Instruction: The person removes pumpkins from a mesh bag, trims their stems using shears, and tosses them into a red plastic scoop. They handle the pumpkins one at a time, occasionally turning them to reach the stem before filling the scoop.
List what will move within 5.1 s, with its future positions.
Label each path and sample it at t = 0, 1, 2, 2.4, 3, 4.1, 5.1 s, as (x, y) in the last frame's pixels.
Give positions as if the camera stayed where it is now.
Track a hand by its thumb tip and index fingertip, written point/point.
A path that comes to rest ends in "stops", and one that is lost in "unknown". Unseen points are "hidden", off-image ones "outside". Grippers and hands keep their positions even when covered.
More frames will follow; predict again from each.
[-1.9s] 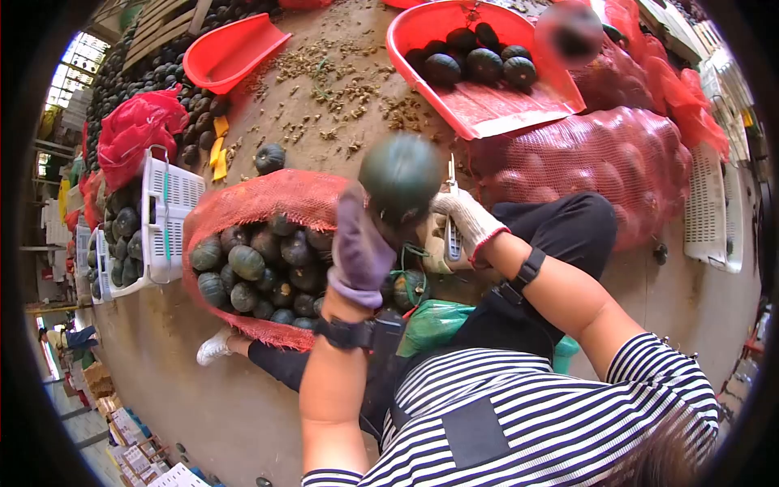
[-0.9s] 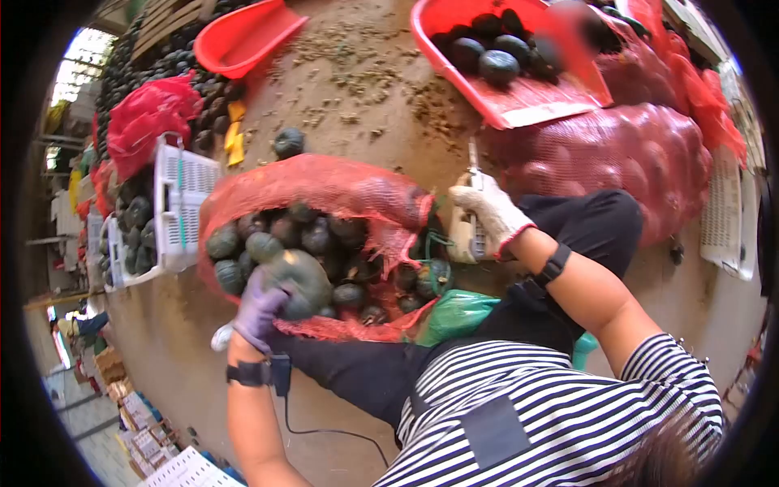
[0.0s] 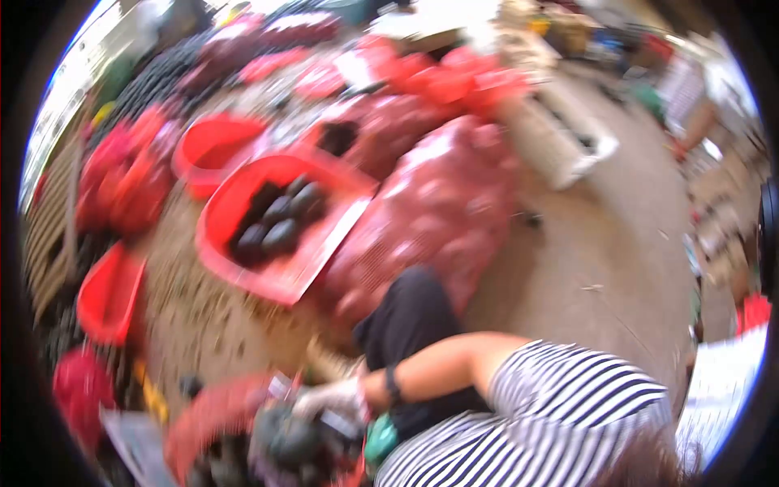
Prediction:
metal pruning shears: (319, 408) (305, 324) (299, 355) (308, 372) (303, 413) (400, 331) (300, 353)
green pumpkin: hidden hidden (345, 464) (305, 461) (309, 468) (367, 316) hidden
left hand: (291, 411)/(281, 392) (300, 421)/(290, 418) (339, 464)/(337, 462) (303, 470)/(289, 455) (284, 462)/(296, 443) (261, 415)/(266, 397) (322, 481)/(315, 486)
right hand: (294, 413)/(278, 429) (283, 303)/(283, 304) (283, 354)/(287, 346) (299, 388)/(294, 375) (306, 432)/(296, 423) (395, 242)/(385, 255) (293, 368)/(291, 359)

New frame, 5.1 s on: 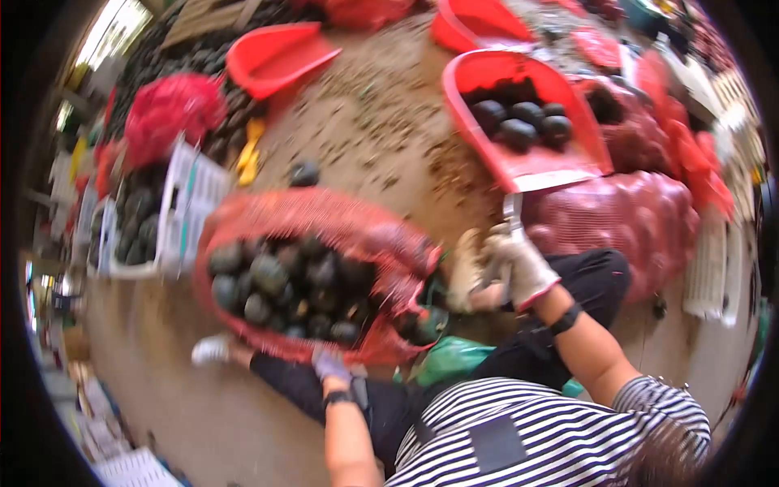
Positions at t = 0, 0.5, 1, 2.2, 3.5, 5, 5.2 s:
metal pruning shears: (511, 237) (479, 251) (425, 311) (518, 232) (491, 286) (470, 292) (472, 290)
green pumpkin: (346, 331) (343, 336) (390, 315) (582, 142) stops
green pumpkin: hidden (358, 312) (358, 312) (358, 312) (381, 337) (557, 131) (557, 131)
left hand: (342, 346)/(327, 344) (336, 328)/(330, 325) (371, 319)/(364, 294) (340, 311)/(344, 312) (338, 344)/(371, 318) (369, 322)/(409, 307) (370, 324)/(403, 308)
right hand: (492, 243)/(495, 234) (465, 249)/(468, 243) (442, 319)/(439, 305) (533, 215)/(513, 212) (473, 296)/(467, 272) (457, 310)/(454, 283) (459, 309)/(458, 281)

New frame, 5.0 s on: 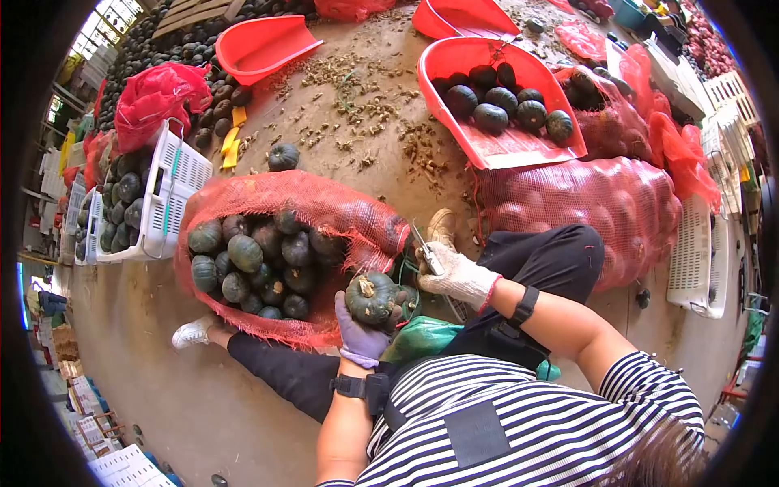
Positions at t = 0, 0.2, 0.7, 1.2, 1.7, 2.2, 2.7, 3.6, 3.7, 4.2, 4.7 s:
metal pruning shears: (435, 264) (436, 262) (447, 257) (448, 259) (440, 269) (433, 267) (507, 215) (477, 204) (474, 208) (465, 206) (495, 174)
mottled green pumpkin: (371, 298) (368, 298) (133, 200) hidden hidden hidden hidden hidden hidden hidden hidden
green pumpkin: hidden hidden (377, 300) (383, 303) (330, 334) (347, 332) (443, 198) (525, 120) stops
left hand: (334, 292)/(375, 280) (336, 294)/(370, 281) (164, 267)/(169, 245) (383, 300)/(364, 288) (304, 338)/(333, 324) (306, 337)/(343, 311) (380, 205)/(384, 178) (401, 303)/(397, 310) (403, 302)/(399, 308) (446, 234)/(447, 246) (487, 198)/(481, 209)
right hand: (421, 281)/(419, 256) (422, 280)/(423, 255) (426, 263)/(438, 236) (427, 259)/(439, 237) (420, 274)/(428, 250) (417, 284)/(417, 270) (505, 177)/(474, 169) (478, 177)/(472, 181) (474, 181)/(469, 183) (454, 189)/(453, 193) (463, 184)/(465, 200)

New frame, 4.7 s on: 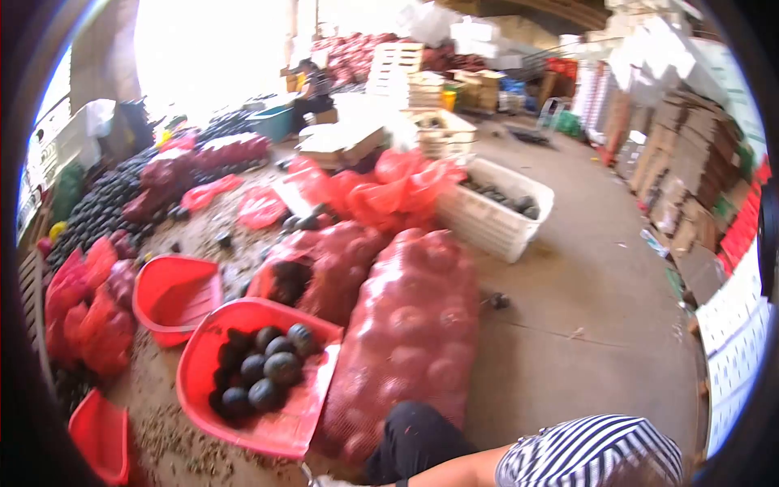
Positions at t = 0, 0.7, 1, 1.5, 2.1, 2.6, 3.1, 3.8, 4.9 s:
metal pruning shears: (309, 475) outside outside outside outside outside outside outside outside
green pumpkin with orange patch: hidden outside outside outside outside outside outside (219, 365) (222, 372)

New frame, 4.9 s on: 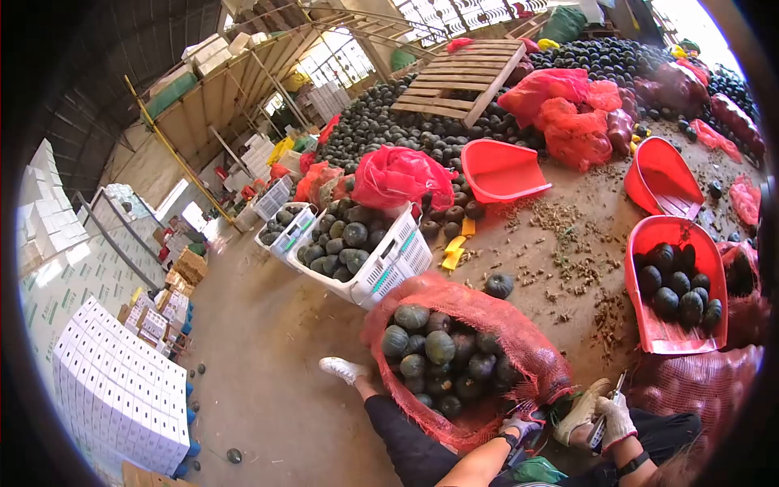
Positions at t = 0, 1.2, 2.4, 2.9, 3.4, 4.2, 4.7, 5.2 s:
metal pruning shears: (607, 410) (598, 420) (609, 408) (609, 412) (608, 413) (591, 413) (558, 453) (657, 349)
green pumpkin: hidden hidden (497, 416) (475, 380) hidden hidden hidden hidden
small green pumpkin: hidden hidden hidden hidden (477, 435) (451, 424) (534, 438) (607, 324)
left hand: (541, 423)/(514, 414) (568, 412)/(562, 401) (495, 415)/(485, 399) (469, 377)/(476, 375) (499, 424)/(489, 418) (454, 401)/(474, 395) (533, 413)/(558, 419) (473, 387)/(471, 387)
right hand: (601, 401)/(606, 394) (597, 401)/(598, 403) (602, 396)/(609, 395) (600, 399)/(607, 397) (597, 401)/(606, 399) (575, 417)/(589, 396) (558, 428)/(546, 435) (681, 338)/(663, 330)

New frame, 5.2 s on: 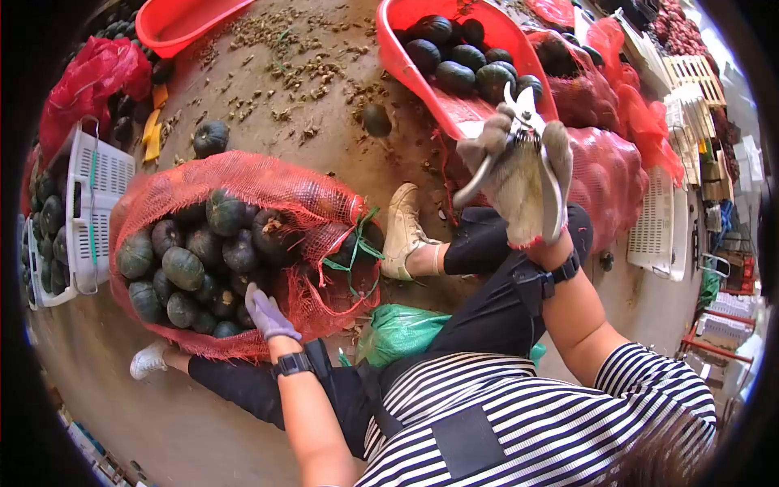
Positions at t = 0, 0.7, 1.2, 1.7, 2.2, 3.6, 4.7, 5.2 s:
metal pruning shears: (517, 144) (431, 209) (434, 231) (449, 225) (446, 198) (449, 217) (485, 220) (460, 215)
small green pumpkin: (376, 119) (304, 53) stops
dark green pumpkin: hidden (340, 280) (289, 315) (327, 258) (461, 52) stops
dark green pumpkin: hidden hidden hidden hidden hidden (281, 345) (382, 241) (490, 55)
left hand: (252, 285)/(253, 281) (351, 271)/(328, 266) (259, 332)/(275, 294) (301, 263)/(339, 249) (298, 253)/(300, 246) (267, 332)/(258, 342) (358, 229)/(378, 207) (280, 250)/(283, 250)
right hand: (565, 126)/(517, 111) (411, 219)/(410, 195) (410, 233)/(407, 210) (427, 222)/(425, 208) (427, 185)/(431, 184) (432, 202)/(435, 199) (476, 191)/(475, 196) (448, 195)/(454, 190)

